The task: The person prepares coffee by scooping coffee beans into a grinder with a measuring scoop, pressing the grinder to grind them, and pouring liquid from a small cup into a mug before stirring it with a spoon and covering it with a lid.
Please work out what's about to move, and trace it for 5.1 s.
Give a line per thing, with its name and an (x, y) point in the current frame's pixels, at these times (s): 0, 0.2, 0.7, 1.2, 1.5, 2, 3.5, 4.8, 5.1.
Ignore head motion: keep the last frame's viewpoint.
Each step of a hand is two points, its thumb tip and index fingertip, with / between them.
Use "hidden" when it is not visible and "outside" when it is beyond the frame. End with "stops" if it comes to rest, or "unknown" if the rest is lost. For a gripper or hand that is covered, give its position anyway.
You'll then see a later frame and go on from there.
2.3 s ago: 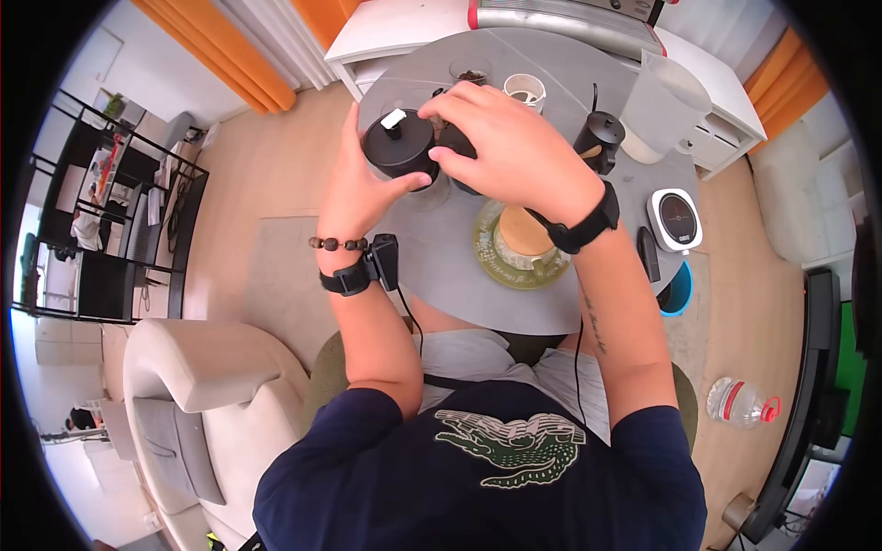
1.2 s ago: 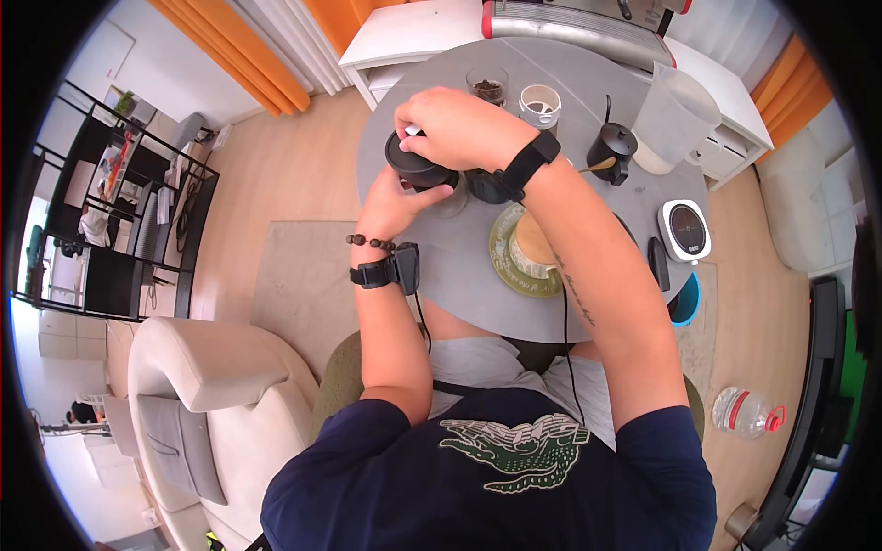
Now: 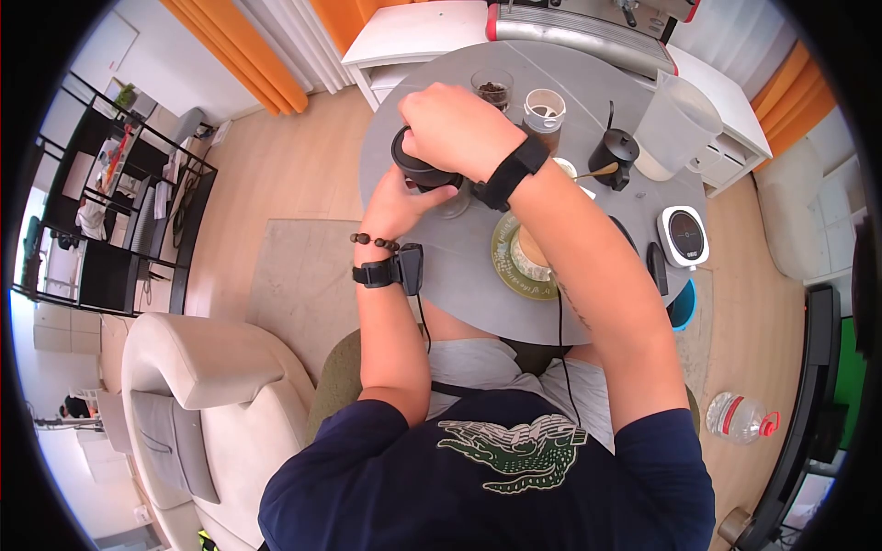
round black grinder lid: (420, 154) (420, 154) (420, 152) (415, 151) (409, 140) (437, 86) (450, 103) (489, 233) (490, 233)
small black grinder knob with white top: (416, 129) (415, 129) hidden hidden hidden hidden (486, 233) (484, 212) (497, 215)
left hand: (453, 195)/(433, 160) (454, 196)/(436, 159) (451, 191)/(440, 166) (452, 191)/(437, 163) (452, 194)/(432, 167) (453, 195)/(440, 164) (491, 241)/(493, 226) (477, 221)/(479, 190) (482, 218)/(489, 195)
right hand: (419, 132)/(429, 132) (417, 132)/(437, 131) (409, 145)/(426, 129) (422, 175)/(426, 133) (427, 174)/(394, 121) (415, 120)/(432, 71) (425, 129)/(437, 89) (481, 262)/(491, 178) (483, 261)/(494, 180)

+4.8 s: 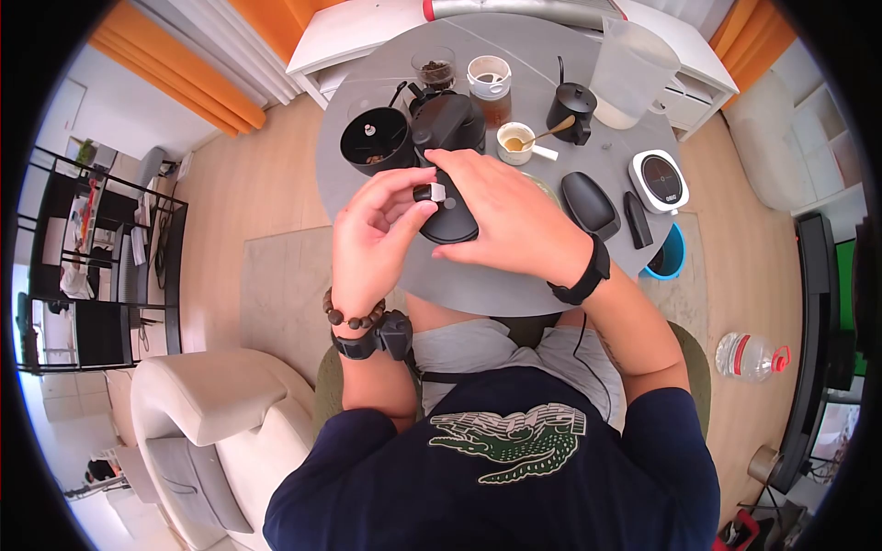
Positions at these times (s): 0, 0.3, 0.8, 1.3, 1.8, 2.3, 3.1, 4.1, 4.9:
black manual coffee grinder with glass base: (382, 149) (382, 149) (382, 149) (382, 149) (382, 149) (382, 149) (382, 149) (377, 151) (357, 156)
round black grinder lid: (448, 214) (449, 213) (460, 209) (465, 214) (417, 253) (399, 242) (418, 239) stops
small black grinder knob with white top: (431, 193) (446, 193) (466, 195) (472, 198) (411, 234) (414, 233) stops
left hand: (430, 203)/(427, 171) (437, 199)/(439, 175) (457, 206)/(456, 183) (459, 214)/(461, 188) (412, 244)/(412, 220) (408, 239)/(406, 217) (418, 244)/(411, 224) (415, 184)/(357, 130) (387, 191)/(339, 145)
right hand: (444, 245)/(437, 156) (446, 244)/(440, 158) (456, 241)/(451, 144) (460, 246)/(455, 157) (418, 274)/(415, 218) (408, 268)/(405, 220) (508, 138)/(511, 120) (439, 61)/(437, 59) (403, 94)/(392, 83)

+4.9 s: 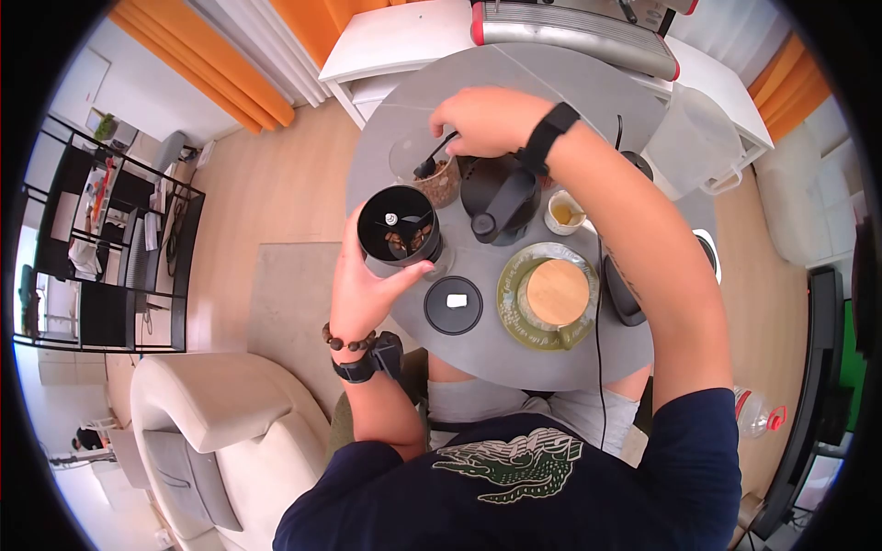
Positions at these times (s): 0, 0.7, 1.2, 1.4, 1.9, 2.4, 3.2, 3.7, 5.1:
black measuring scoop: (434, 157) (427, 160) (421, 156) (433, 153) (422, 160) (431, 155) (434, 134) (436, 122) (426, 170)
left hand: (430, 266)/(380, 202) (440, 256)/(391, 194) stops
right hand: (454, 147)/(442, 130) (441, 130)/(436, 128) (439, 117)/(429, 119) (426, 112)/(422, 115) (430, 132)/(430, 135) (440, 124)/(442, 129) (464, 97)/(460, 102) (479, 75)/(475, 81) (454, 108)/(452, 109)

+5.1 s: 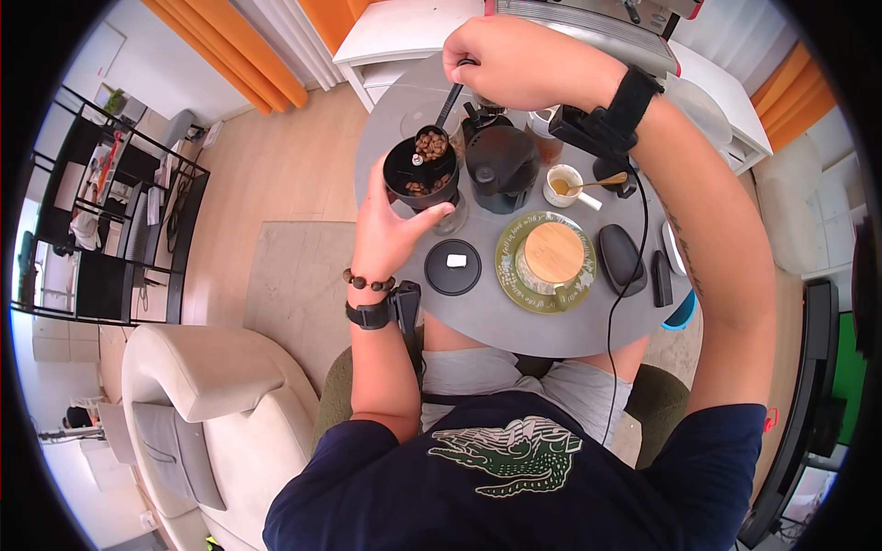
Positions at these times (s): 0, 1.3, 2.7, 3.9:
black measuring scoop: (441, 121) (434, 139) (439, 124) (441, 109)
right hand: (468, 72)/(465, 75) (458, 93)/(457, 93) (438, 90)/(441, 94) (464, 75)/(458, 78)

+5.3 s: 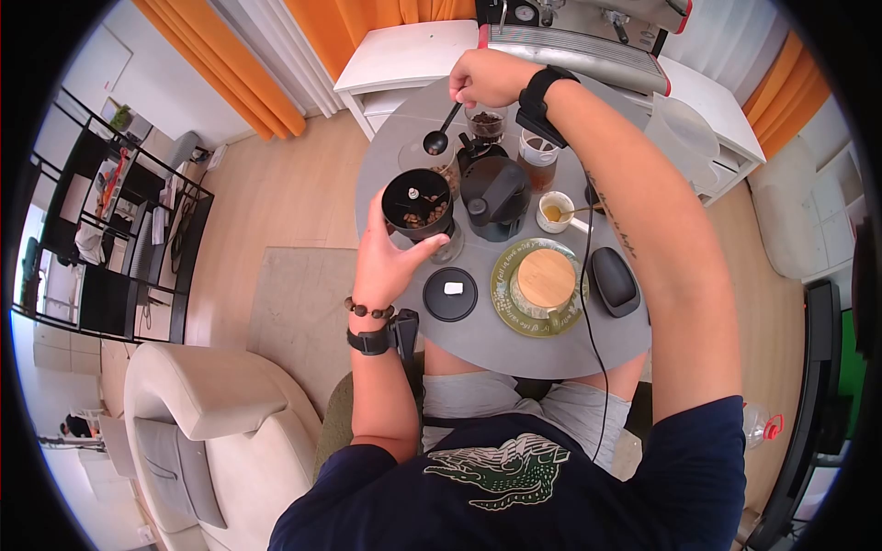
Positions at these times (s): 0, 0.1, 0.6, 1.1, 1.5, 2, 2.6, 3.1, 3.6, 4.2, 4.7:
black manual coffee grinder with glass base: (423, 212) (423, 212) (421, 215) (422, 214) (422, 215) (424, 213) (439, 225) stops
small black grinder knob with white top: (453, 288) (453, 288) (453, 288) (453, 288) (453, 288) (453, 288) (453, 288) (457, 290) (428, 279) (457, 294) (457, 294)
black measuring scoop: (444, 129) (442, 130) (444, 112) (428, 171) (410, 131) (433, 155) (449, 154) stops
grinder crank handle with black knob: (466, 143) (466, 143) (466, 143) (466, 143) (466, 143) (466, 143) (466, 143) (472, 146) (480, 149) (478, 165) (460, 175)
left hand: (446, 238)/(400, 184) (446, 239)/(400, 184) (445, 239)/(400, 185) (446, 239)/(404, 185) (445, 240)/(403, 186) (445, 238)/(407, 188) (436, 253)/(400, 214) (456, 301)/(454, 281) (430, 293)/(427, 274) (452, 303)/(450, 283) (451, 303)/(451, 281)
right hand: (462, 97)/(458, 99) (464, 96)/(461, 98) (484, 78)/(497, 84) (446, 131)/(447, 126) (419, 97)/(385, 96) (435, 123)/(435, 126) (449, 128)/(447, 124) (487, 155)/(482, 144) (503, 170)/(497, 162) (509, 183)/(507, 174) (508, 193)/(505, 184)

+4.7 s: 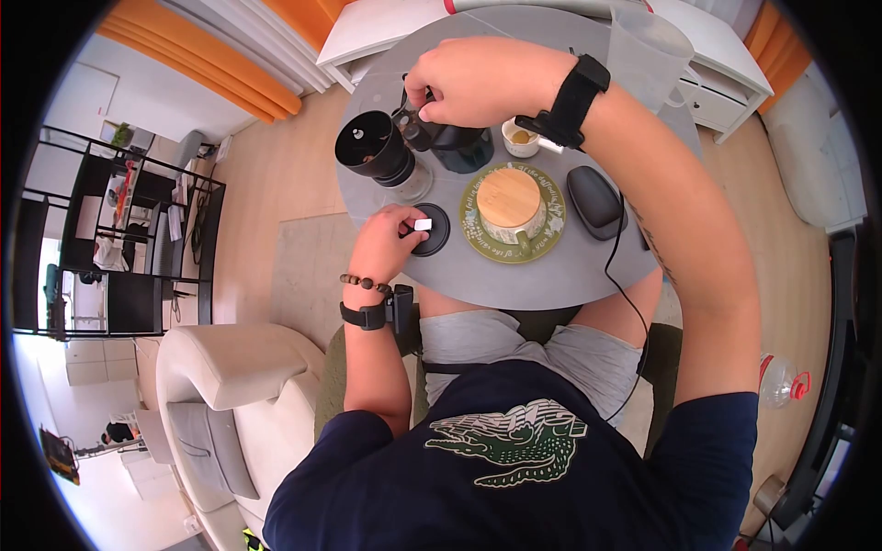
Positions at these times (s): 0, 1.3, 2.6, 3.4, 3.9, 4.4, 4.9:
round black grinder lid: (427, 230) (425, 229) (356, 133) (365, 135) stops
small black grinder knob with white top: (422, 225) (453, 196) stops
grinder crank handle with black knob: (411, 110) (407, 109) (406, 93) (404, 102) (376, 122) stops
left hand: (423, 237)/(421, 215) (436, 257)/(408, 208) (373, 152)/(355, 112) (384, 154)/(366, 120) (384, 157)/(355, 117) (369, 178)/(328, 158) (446, 209)/(447, 188)
right hand: (432, 109)/(434, 104) (426, 112)/(428, 105) (424, 99)/(428, 94) (422, 102)/(425, 96) (393, 116)/(389, 114) (383, 131)/(387, 122) (371, 136)/(385, 124)

